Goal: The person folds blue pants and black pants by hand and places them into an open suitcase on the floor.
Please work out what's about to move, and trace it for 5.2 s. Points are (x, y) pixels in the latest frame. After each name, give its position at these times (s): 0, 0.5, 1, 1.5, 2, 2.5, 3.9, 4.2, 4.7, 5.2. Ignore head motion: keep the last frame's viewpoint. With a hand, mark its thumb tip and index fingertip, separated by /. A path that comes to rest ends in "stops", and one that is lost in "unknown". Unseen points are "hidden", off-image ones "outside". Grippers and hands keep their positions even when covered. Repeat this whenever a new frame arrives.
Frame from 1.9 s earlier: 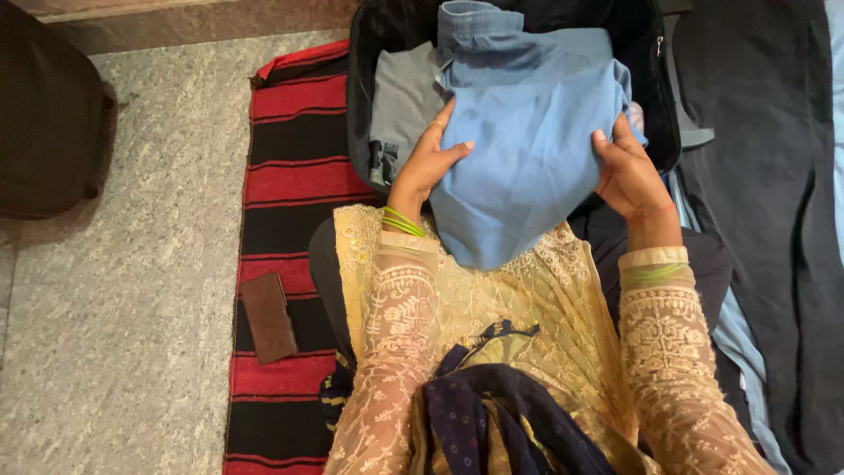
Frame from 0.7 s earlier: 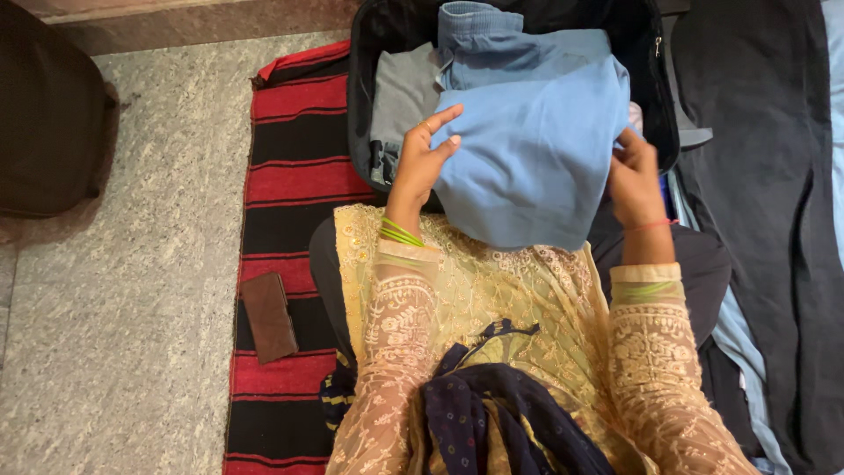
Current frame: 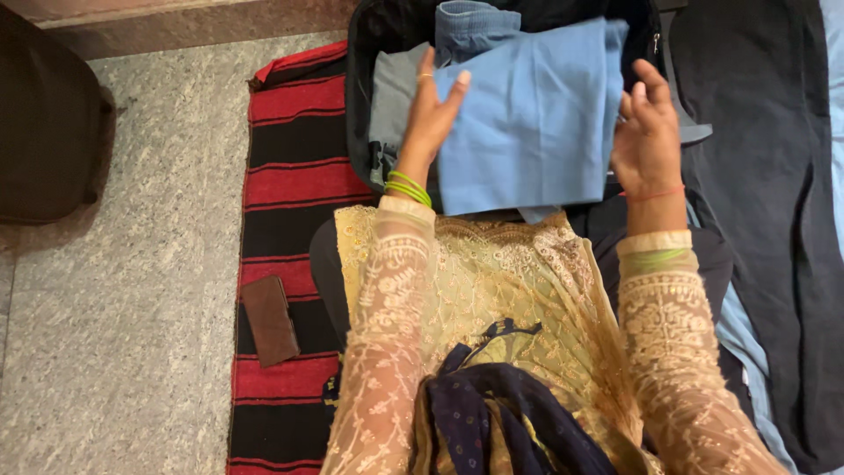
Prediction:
light blue pants: (527, 111) (528, 104) (527, 103) (534, 103) (527, 114) (524, 114) (534, 127) stops
left hand: (469, 72)/(432, 41) (521, 162)/(517, 153) (536, 179)/(535, 168) (495, 176)/(514, 130) (512, 244)/(516, 172) (492, 214)/(508, 156) (492, 215)/(478, 207) (484, 218)/(478, 209) (465, 206)/(456, 179) (464, 213)/(470, 206)
right hand: (637, 92)/(637, 69) (629, 153)/(643, 115) (590, 181)/(588, 161) (646, 153)/(629, 136) (601, 223)/(608, 198) (556, 181)/(567, 184) (605, 206)/(600, 201) (613, 203)/(597, 203) (625, 207)/(609, 212) (615, 228)/(601, 211)

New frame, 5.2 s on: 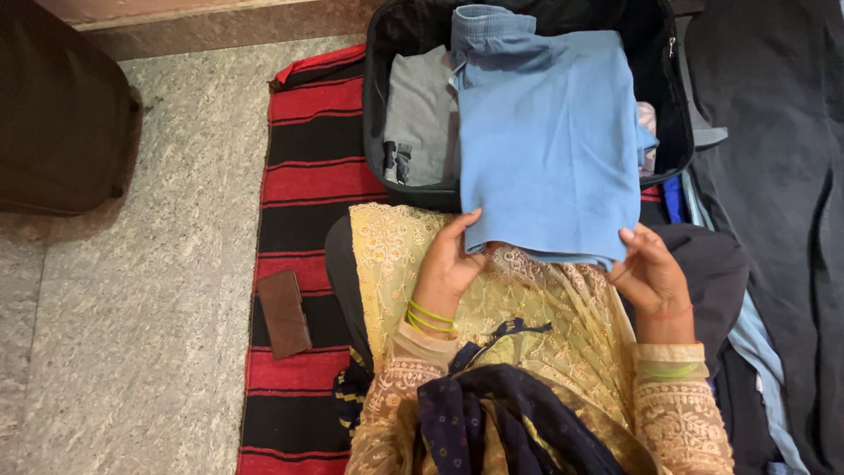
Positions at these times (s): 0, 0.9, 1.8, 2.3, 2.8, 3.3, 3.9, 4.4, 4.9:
light blue pants: (547, 135) (555, 151) (526, 145) (517, 149) (516, 143) (517, 145) (514, 137) (512, 129) (524, 163)
left hand: (474, 214)/(481, 207) (489, 168)/(493, 156) (476, 233)/(475, 202) (475, 269)/(479, 245) (460, 265)/(474, 231) (474, 256)/(500, 245) (483, 251)/(478, 231) (479, 225)/(469, 211) (470, 288)/(484, 284)
right hand: (626, 231)/(612, 214) (666, 163)/(668, 137) (643, 228)/(636, 213) (625, 273)/(610, 259) (643, 258)/(640, 223) (641, 212)/(655, 195) (636, 220)/(669, 218) (652, 204)/(675, 201) (651, 298)/(632, 284)

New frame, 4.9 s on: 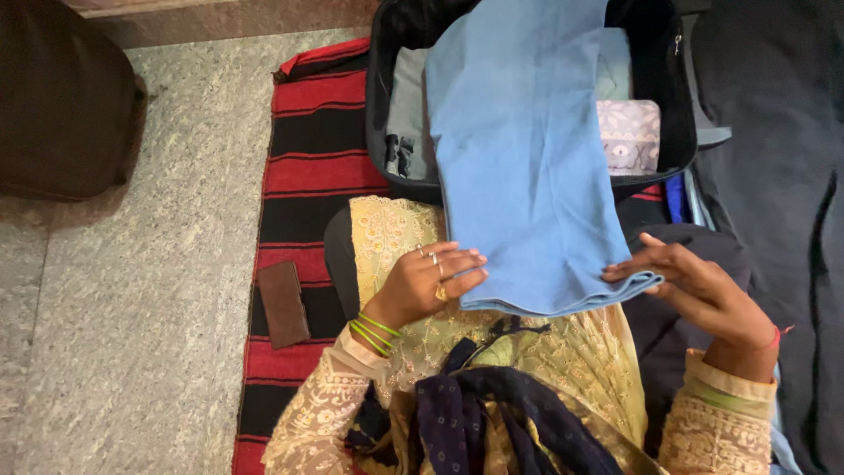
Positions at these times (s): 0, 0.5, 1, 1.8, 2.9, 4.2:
light blue pants: (522, 152) (519, 149) (521, 141) (521, 120) (515, 112) (516, 107)
left hand: (467, 278)/(481, 274) (458, 282)/(474, 275) (488, 261)/(475, 241) (481, 213)/(459, 201) (471, 183)/(439, 156) (463, 169)/(472, 155)
right hand: (649, 289)/(630, 274) (648, 272)/(629, 253) (659, 252)/(642, 236) (608, 196)/(613, 188) (606, 180)/(622, 168) (587, 173)/(585, 164)

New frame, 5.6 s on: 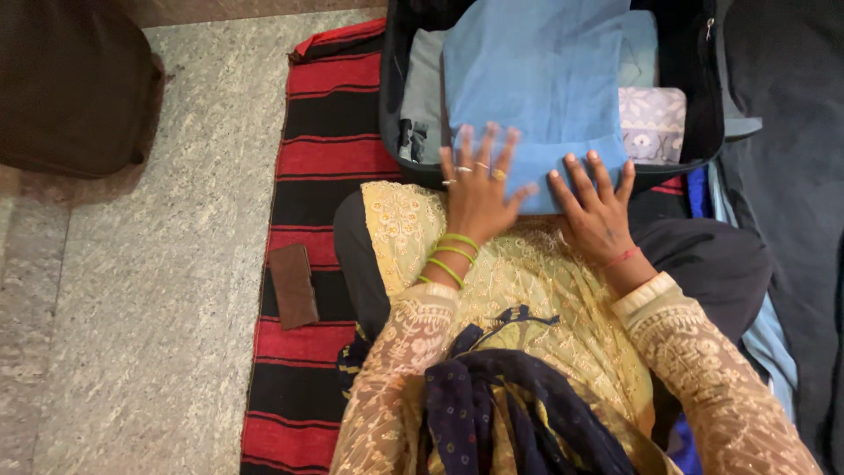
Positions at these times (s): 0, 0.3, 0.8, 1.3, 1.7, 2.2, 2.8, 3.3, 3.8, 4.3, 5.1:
light blue pants: (534, 106) (532, 104) (529, 97) (529, 102) (545, 127) (551, 130) (550, 124) (550, 119) (548, 122) (550, 118) (543, 118)
left hand: (533, 183)/(512, 131) (497, 199)/(528, 164) (464, 182)/(493, 168) (468, 177)/(489, 164) (458, 204)/(474, 197) (465, 213)/(487, 203) (468, 211)/(469, 185) (481, 198)/(452, 152) (487, 189)/(454, 160) (470, 159)/(461, 154) (593, 191)/(593, 145)
right hand: (560, 208)/(552, 172) (573, 208)/(554, 182) (592, 213)/(584, 177) (615, 201)/(617, 158) (637, 206)/(642, 194) (641, 215)/(650, 209) (645, 212)/(654, 207) (624, 204)/(656, 170) (617, 206)/(642, 176) (636, 162)/(639, 154) (624, 150)/(636, 155)

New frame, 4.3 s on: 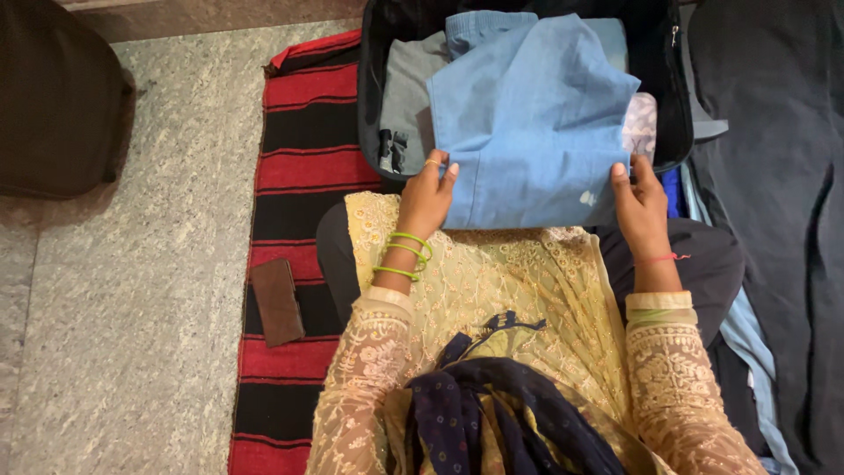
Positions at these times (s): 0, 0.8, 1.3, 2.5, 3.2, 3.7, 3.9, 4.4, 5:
light blue pants: (533, 124) (526, 124) (525, 119) (527, 123) (536, 131) (534, 132) (536, 130) (535, 108) (557, 52)
left hand: (456, 165)/(447, 160) (576, 194)/(575, 149) (525, 170)/(512, 153) (482, 154)/(467, 160) (446, 214)/(487, 175) (443, 208)/(468, 197) (438, 205)/(465, 178) (460, 119)/(447, 121) (450, 52)/(424, 24)
right hand: (617, 165)/(620, 157) (606, 153)/(617, 158) (590, 158)/(607, 146) (584, 226)/(573, 190) (614, 233)/(599, 207) (617, 233)/(615, 173) (625, 223)/(615, 176) (616, 150)/(615, 114) (654, 44)/(651, 38)

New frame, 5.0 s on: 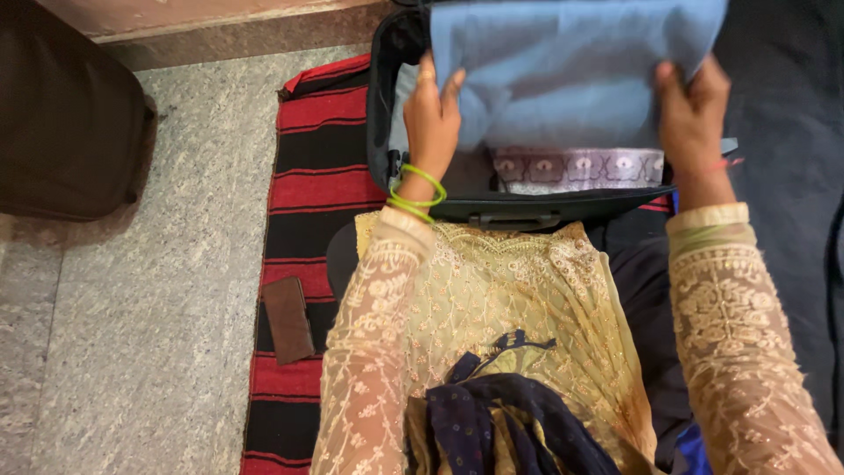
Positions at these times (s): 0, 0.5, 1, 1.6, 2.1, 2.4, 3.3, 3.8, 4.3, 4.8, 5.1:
light blue pants: (564, 74) (574, 43) (559, 20) (551, 143) (555, 144) (565, 151) (556, 151) stops
left hand: (460, 75)/(435, 50) outside (450, 25)/outside (467, 214)/(482, 194) (464, 212)/(474, 197) (460, 230)/(475, 210) (474, 202)/(464, 216) (474, 191)/(459, 200) (474, 197)/(458, 208) (480, 200)/(457, 201) (483, 203)/(453, 202)
right hand: (661, 65)/(658, 59) outside (716, 16)/(714, 22) (649, 204)/(640, 190) (666, 216)/(659, 211) (686, 228)/(683, 222) (659, 195)/(662, 221) (649, 184)/(669, 182) (488, 208)/(491, 172) (631, 167)/(660, 156) (620, 157)/(658, 146)

